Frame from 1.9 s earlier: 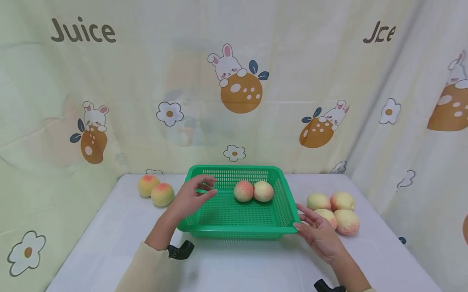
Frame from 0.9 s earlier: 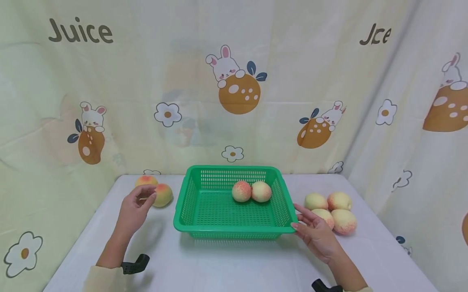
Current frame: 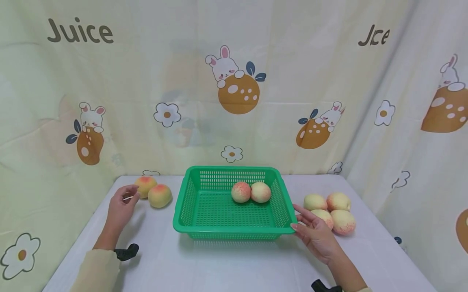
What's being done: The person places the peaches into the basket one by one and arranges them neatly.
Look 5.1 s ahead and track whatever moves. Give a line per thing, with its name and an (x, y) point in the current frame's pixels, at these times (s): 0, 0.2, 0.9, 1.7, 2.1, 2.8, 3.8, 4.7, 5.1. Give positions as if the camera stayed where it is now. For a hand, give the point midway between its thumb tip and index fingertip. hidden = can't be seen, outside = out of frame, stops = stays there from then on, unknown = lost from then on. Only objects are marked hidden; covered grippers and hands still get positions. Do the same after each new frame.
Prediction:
left hand: (149, 188) (148, 186) (147, 183) (153, 176) (154, 176) (157, 178) (153, 178) (149, 180) (148, 182)

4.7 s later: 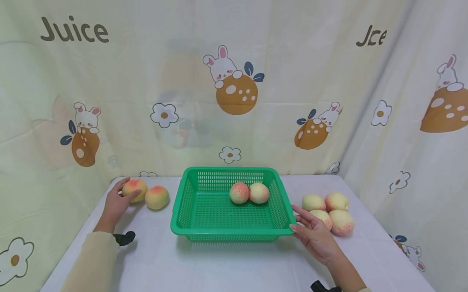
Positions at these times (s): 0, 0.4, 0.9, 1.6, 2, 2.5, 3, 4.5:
yellow peach with red top: (135, 191) (134, 193) (132, 194) (130, 197) (131, 201) (132, 203) (134, 206) (143, 209)
left hand: (146, 181) (145, 184) (143, 184) (141, 188) (141, 192) (143, 194) (144, 197) (153, 199)

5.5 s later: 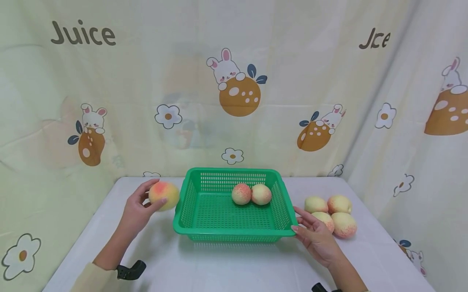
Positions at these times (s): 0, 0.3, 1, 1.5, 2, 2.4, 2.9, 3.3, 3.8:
yellow peach with red top: (164, 195) (169, 191) (178, 185) (184, 181) (190, 175) (195, 174) (202, 173) (207, 175) (213, 179)
left hand: (174, 187) (178, 183) (186, 177) (192, 172) (199, 167) (203, 167) (210, 166) (217, 168) (222, 171)

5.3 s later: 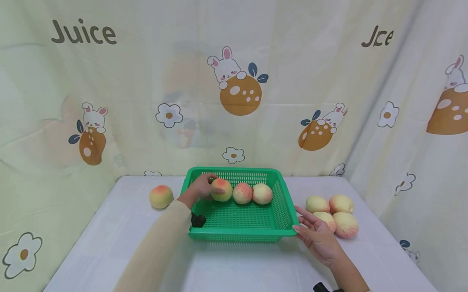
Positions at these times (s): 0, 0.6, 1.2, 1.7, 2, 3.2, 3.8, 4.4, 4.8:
left hand: (230, 184) (229, 186) (227, 185) (226, 179) (223, 179) (199, 183) (182, 189) (164, 186) (160, 187)

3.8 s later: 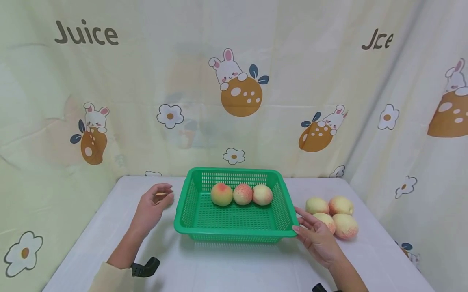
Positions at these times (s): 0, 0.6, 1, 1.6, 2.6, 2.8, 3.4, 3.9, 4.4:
left hand: (182, 189) (164, 186) (160, 187) (167, 189) (172, 190) (172, 191) (172, 192) (171, 193) (168, 197)

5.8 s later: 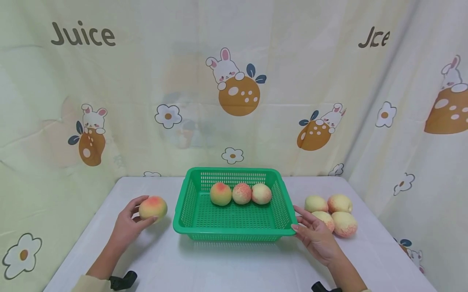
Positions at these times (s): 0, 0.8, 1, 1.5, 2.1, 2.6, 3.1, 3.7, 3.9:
yellow peach with red top: (154, 208) (153, 206) (156, 205) (161, 201) (175, 196) (187, 190) (197, 187) (208, 182) (213, 182)
left hand: (164, 204) (162, 202) (165, 200) (171, 195) (183, 190) (195, 185) (206, 182) (216, 178) (220, 177)

